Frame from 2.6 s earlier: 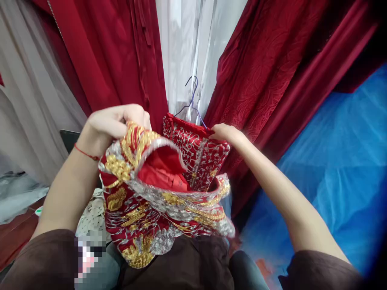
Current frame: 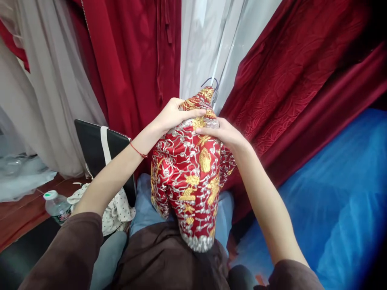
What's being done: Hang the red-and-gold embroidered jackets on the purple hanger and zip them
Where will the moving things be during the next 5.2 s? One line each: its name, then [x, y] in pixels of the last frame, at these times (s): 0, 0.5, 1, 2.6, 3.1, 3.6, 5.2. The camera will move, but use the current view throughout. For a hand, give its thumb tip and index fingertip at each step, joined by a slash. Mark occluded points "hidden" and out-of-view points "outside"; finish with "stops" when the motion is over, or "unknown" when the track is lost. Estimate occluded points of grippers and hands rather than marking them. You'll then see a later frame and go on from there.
red-and-gold embroidered jacket: [189, 165] [217, 168] [218, 147] [187, 149] [148, 137] [88, 138] [97, 154]
left hand: [208, 111]/[202, 109] [193, 178]/[193, 166] [181, 141]/[182, 141] [181, 77]/[174, 87] [127, 50]/[135, 72] [26, 145]/[34, 148] [105, 125]/[93, 119]
right hand: [198, 129]/[192, 121] [234, 119]/[237, 108] [260, 104]/[261, 100] [207, 149]/[206, 147] [158, 148]/[157, 146] [135, 141]/[119, 129] [126, 143]/[114, 129]

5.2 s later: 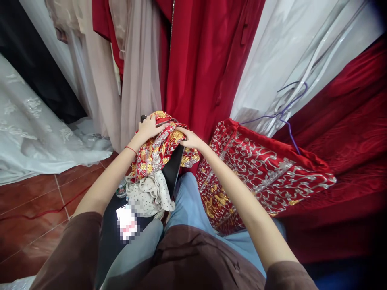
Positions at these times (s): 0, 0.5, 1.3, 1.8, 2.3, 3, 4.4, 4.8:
red-and-gold embroidered jacket: [157, 147] [150, 136] stops
red embroidered skirt with red waistband: [257, 177] [257, 177] [248, 182] [253, 185] [261, 186] [251, 184] stops
left hand: [167, 123]/[157, 116] [147, 111]/[146, 113] [239, 137]/[238, 129] [245, 132]/[236, 136] [243, 133]/[239, 139] [243, 135]/[238, 138] [229, 141]/[240, 135] [233, 141]/[240, 134]
right hand: [181, 142]/[172, 127] [168, 133]/[161, 122] [270, 145]/[264, 144] [258, 153]/[255, 153] [243, 150]/[242, 154] [322, 188]/[301, 189] [258, 163]/[261, 171] [257, 187]/[260, 187]

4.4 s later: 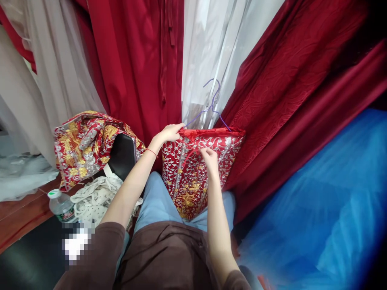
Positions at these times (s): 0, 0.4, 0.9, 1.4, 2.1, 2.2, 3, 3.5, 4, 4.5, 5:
red embroidered skirt with red waistband: [197, 169] [197, 169] [203, 170] [202, 168] [200, 164] [200, 164] [198, 160] [194, 160] [198, 163] [200, 173] [193, 187]
left hand: [176, 135]/[185, 129] [179, 135]/[185, 127] [187, 130]/[184, 131] [187, 132]/[184, 132] [187, 131]/[184, 129] [186, 133]/[186, 128] [173, 134]/[174, 126] [160, 125]/[163, 125] [164, 132]/[166, 129] [175, 142]/[178, 141] [179, 172]/[176, 159]
right hand: [200, 150]/[203, 156] [204, 170]/[208, 169] [184, 139]/[185, 141] [185, 137]/[184, 142] [180, 169]/[180, 174] [180, 171]/[179, 176] [221, 144]/[230, 140] [230, 140]/[234, 137] [233, 139]/[234, 139] [237, 158]/[239, 161] [224, 174]/[227, 179]

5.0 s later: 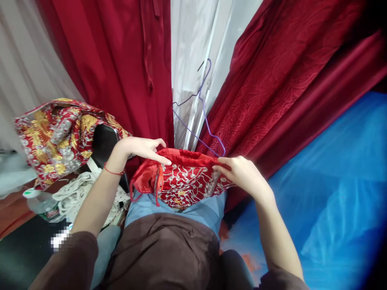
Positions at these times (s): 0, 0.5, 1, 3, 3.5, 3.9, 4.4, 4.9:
red embroidered skirt with red waistband: [184, 179] [175, 188] [174, 180] [153, 135] [99, 88] [72, 155] [92, 152] [96, 151]
left hand: [168, 165]/[166, 150] [171, 183]/[177, 172] [168, 158]/[171, 153] [126, 87]/[126, 86] outside [12, 137]/[1, 135] [93, 113]/[93, 107] [90, 114]/[90, 108]
right hand: [215, 165]/[219, 170] [198, 175]/[205, 182] [196, 158]/[202, 163] [158, 155]/[157, 158] [125, 66]/[123, 70] [88, 129]/[67, 117] [96, 141]/[84, 130] [98, 142]/[84, 132]

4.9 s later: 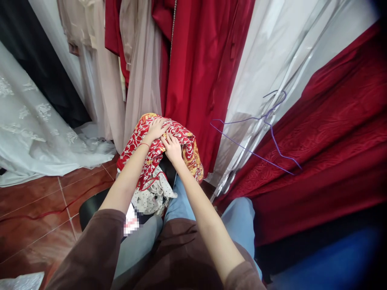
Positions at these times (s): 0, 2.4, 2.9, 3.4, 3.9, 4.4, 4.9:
red embroidered skirt with red waistband: [163, 151] [205, 150] [199, 188] [204, 173] [227, 192] [222, 186] [232, 188]
right hand: [167, 145]/[161, 137] [233, 136]/[231, 136] [217, 195]/[214, 194] [211, 183]/[210, 171] [280, 197]/[279, 198] [265, 183]/[261, 178] [280, 192]/[278, 201]

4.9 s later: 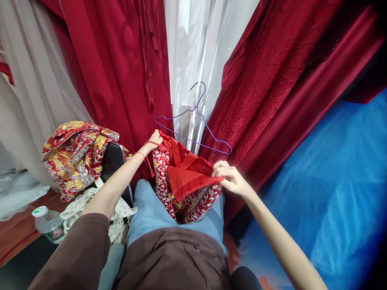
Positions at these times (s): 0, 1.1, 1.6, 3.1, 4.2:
red embroidered skirt with red waistband: [184, 181] [187, 181] [189, 178] [180, 177] [181, 166]
left hand: [160, 137]/[162, 135] [165, 145]/[175, 141] [168, 148]/[178, 145] [148, 151]/[145, 154] unknown
right hand: [215, 174]/[217, 182] [233, 160]/[228, 161] [241, 139]/[234, 138] [207, 126]/[210, 131] [210, 126]/[213, 131]

